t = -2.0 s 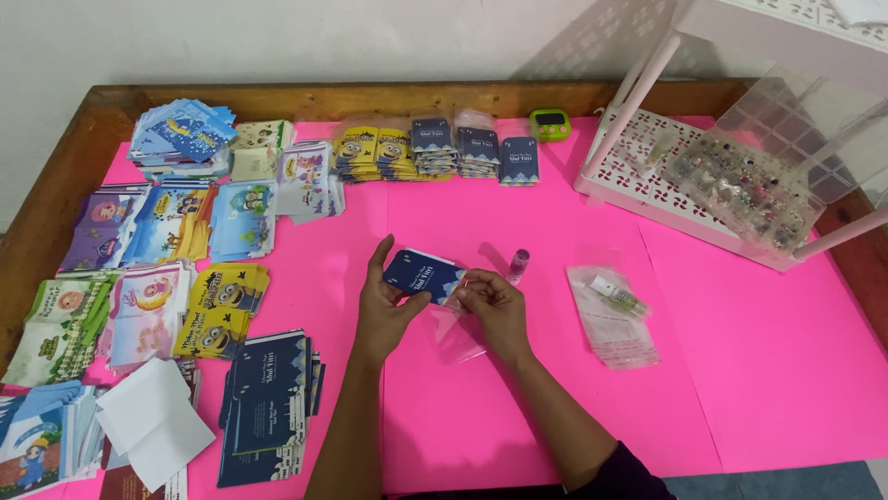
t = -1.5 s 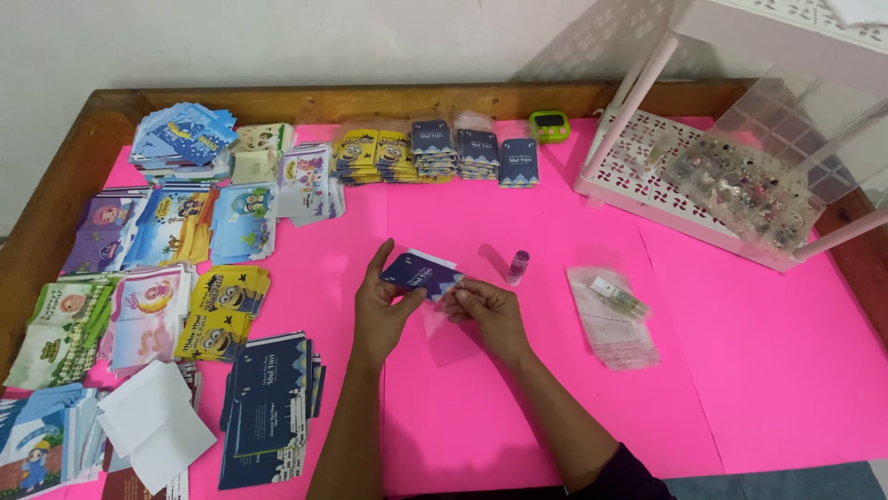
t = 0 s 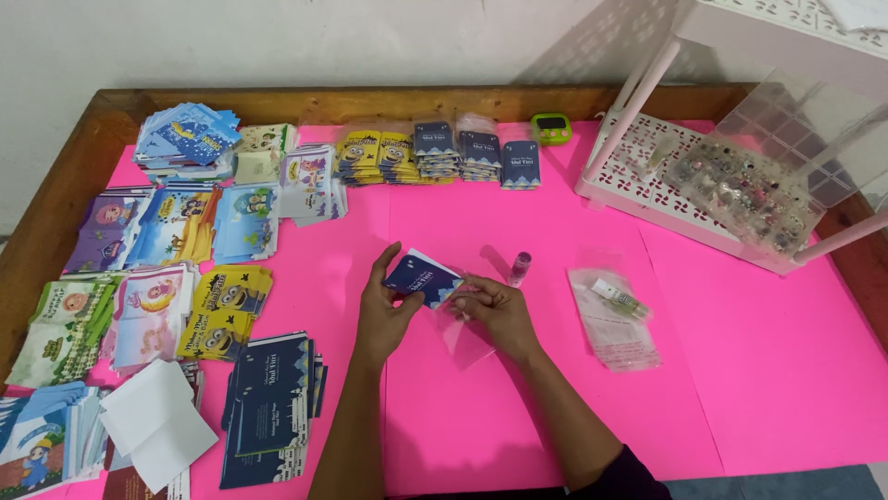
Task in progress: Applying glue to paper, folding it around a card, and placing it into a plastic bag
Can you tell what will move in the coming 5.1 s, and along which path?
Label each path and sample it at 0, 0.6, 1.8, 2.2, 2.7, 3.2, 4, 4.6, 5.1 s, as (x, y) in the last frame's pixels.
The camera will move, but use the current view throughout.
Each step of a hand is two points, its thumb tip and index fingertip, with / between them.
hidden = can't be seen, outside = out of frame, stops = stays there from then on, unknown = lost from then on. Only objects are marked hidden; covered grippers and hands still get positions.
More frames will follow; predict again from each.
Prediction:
folded navy card envelope: (423, 281) (431, 287) (445, 304) (452, 309) (456, 327) (463, 334) (469, 344) (447, 310) (450, 311)
clear plastic bag: (462, 328) (465, 327) (460, 354) (458, 343) (459, 334) (462, 330) (466, 336) (442, 300) (446, 303)
left hand: (420, 303)/(395, 248) (421, 305)/(405, 249) (421, 292)/(426, 274) (428, 294)/(432, 272) (437, 298)/(440, 295) (447, 307)/(446, 295) (453, 325)/(458, 313) (426, 290)/(429, 282) (430, 295)/(435, 288)
right hand: (458, 302)/(458, 278) (455, 307)/(454, 280) (451, 326)/(446, 305) (450, 316)/(445, 295) (448, 311)/(446, 288) (455, 297)/(454, 281) (465, 285)/(453, 283) (455, 295)/(449, 289) (458, 293)/(452, 282)

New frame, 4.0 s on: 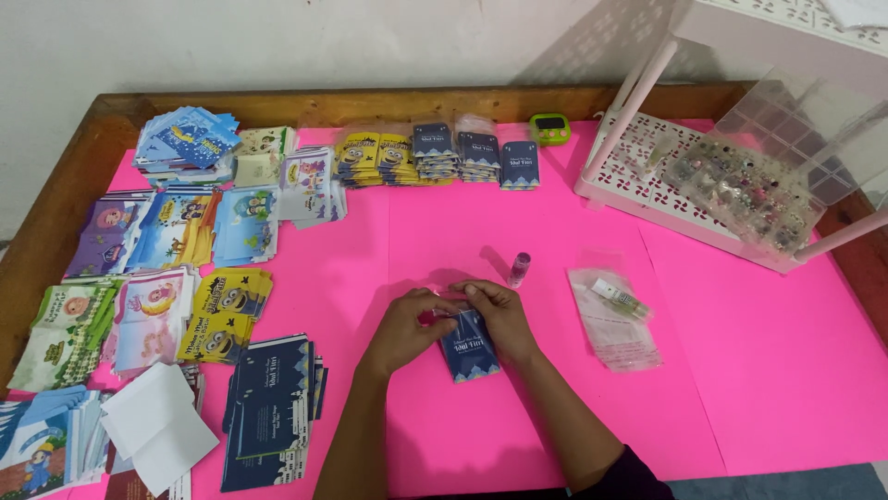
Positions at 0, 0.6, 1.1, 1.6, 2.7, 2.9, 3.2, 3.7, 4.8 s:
folded navy card envelope: (469, 346) (447, 312) (450, 313) (441, 281) (443, 273) (446, 270) (448, 268) (448, 267) (549, 204)
clear plastic bag: (466, 337) (442, 302) (446, 304) (435, 273) (439, 263) (443, 260) (444, 257) (446, 255) (550, 193)
left hand: (453, 326)/(458, 314) (426, 292)/(428, 284) (430, 297)/(434, 290) (411, 279)/(366, 250) (437, 295)/(409, 248) (436, 292)/(408, 247) (439, 294)/(407, 246) (442, 299)/(416, 248) (434, 285)/(405, 242)
right hand: (464, 286)/(452, 285) (455, 296)/(449, 290) (458, 294)/(452, 284) (462, 294)/(461, 283) (466, 300)/(471, 283) (465, 299)/(473, 273) (466, 297)/(472, 271) (466, 296)/(474, 270) (553, 244)/(567, 230)

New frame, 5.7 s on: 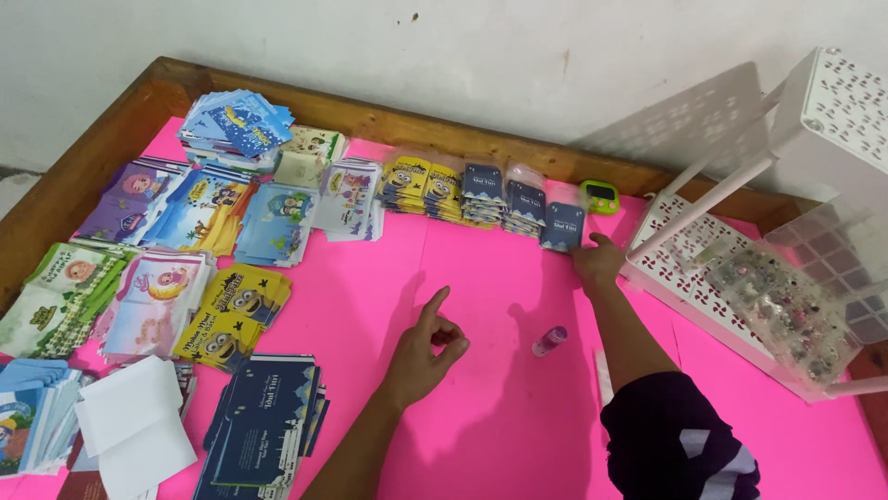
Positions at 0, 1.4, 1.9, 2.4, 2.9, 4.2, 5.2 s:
left hand: (464, 343)/(449, 291) (462, 348)/(467, 322) (460, 348)/(466, 324) (457, 346)/(464, 329) stops
right hand: (570, 250)/(588, 238) (562, 251)/(578, 235) (602, 240)/(607, 225) (302, 401)/(314, 359) (302, 382)/(305, 359) (291, 378)/(295, 352) (306, 362)/(307, 352)

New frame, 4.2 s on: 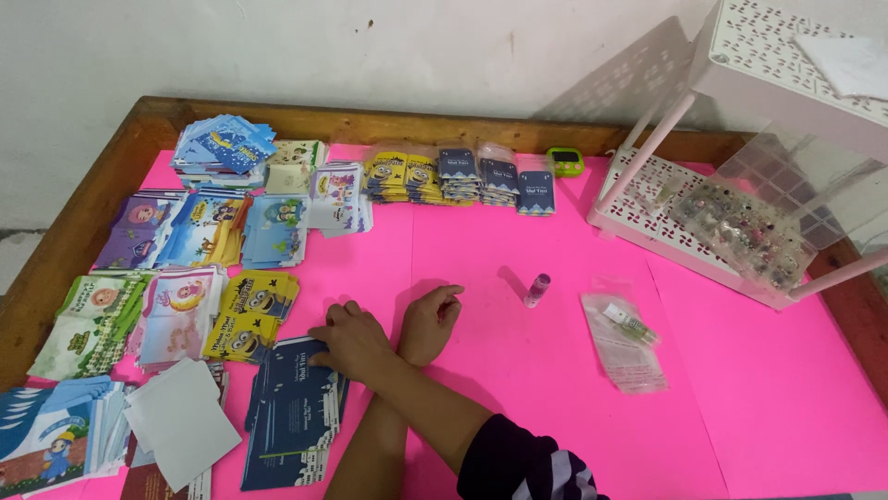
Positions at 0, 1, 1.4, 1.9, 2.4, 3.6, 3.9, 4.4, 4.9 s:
navy envelope sheet with white back: (298, 396) (301, 394) (317, 338) (428, 270) (451, 290) (466, 298) (473, 294) stops
left hand: (456, 308)/(463, 292) (457, 307)/(464, 292) (455, 307)/(462, 292) (438, 303)/(441, 297) (431, 294)/(400, 262) (442, 295)/(434, 260) (425, 293)/(415, 262) (478, 334)/(478, 302) (456, 288)/(458, 277)
right hand: (312, 357)/(311, 335) (323, 342)/(323, 333) (362, 300)/(354, 290) (474, 281)/(475, 278) (480, 322)/(477, 315) (530, 297)/(564, 267) (535, 291)/(545, 276) (545, 286)/(549, 276) (542, 287)/(547, 278)

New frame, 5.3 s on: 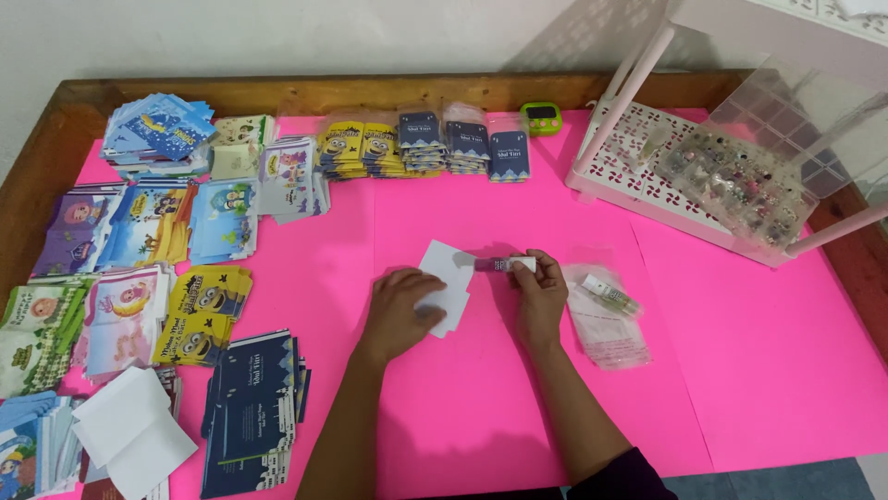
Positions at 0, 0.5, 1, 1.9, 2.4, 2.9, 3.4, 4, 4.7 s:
purple glue stick: (505, 264) (501, 266) (510, 258) (483, 262) (490, 282) (479, 295) (449, 308) (441, 308) (479, 299)
left hand: (439, 314)/(444, 289) (444, 295)/(436, 257) (446, 302)/(442, 258) (446, 302)/(442, 259) (445, 303)/(442, 260) (425, 304)/(435, 256) (420, 312)/(422, 247) (418, 307)/(426, 245) (416, 305)/(424, 250)
right hand: (515, 266)/(528, 253) (504, 268)/(529, 253) (520, 258)/(544, 249) (475, 274)/(483, 247) (485, 298)/(492, 268) (471, 305)/(490, 277) (448, 316)/(460, 289) (441, 318)/(444, 292) (477, 313)/(479, 284)

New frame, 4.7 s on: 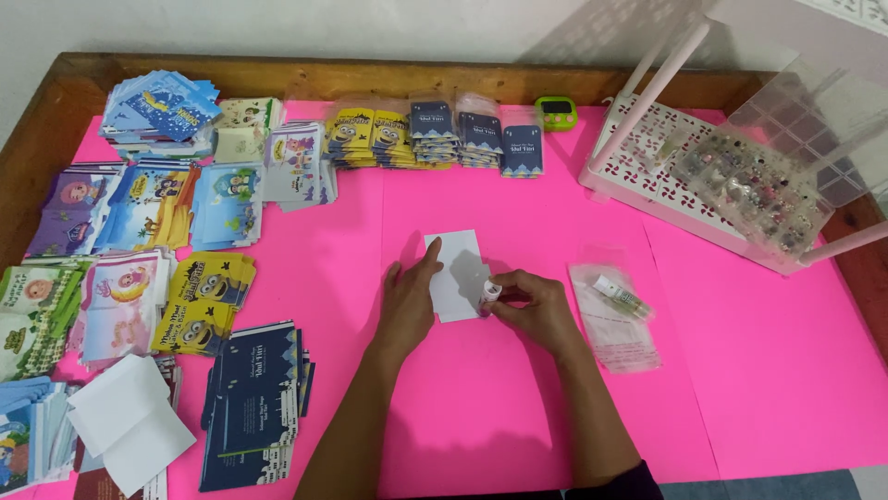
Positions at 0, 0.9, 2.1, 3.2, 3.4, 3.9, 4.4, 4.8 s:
purple glue stick: (490, 296) (517, 300) (535, 265) stops
left hand: (423, 300)/(434, 244) (467, 328)/(456, 261) (460, 316)/(468, 290) (454, 305)/(458, 272) (466, 305)/(458, 264) (449, 310)/(438, 261) (443, 294)/(437, 269) (435, 295)/(437, 259)
right hand: (487, 311)/(491, 281) (516, 315)/(511, 294) (488, 323)/(485, 309) (484, 308)/(482, 300) (492, 306)/(488, 299) (496, 307)/(493, 290) (479, 315)/(469, 298) (466, 324)/(464, 302)

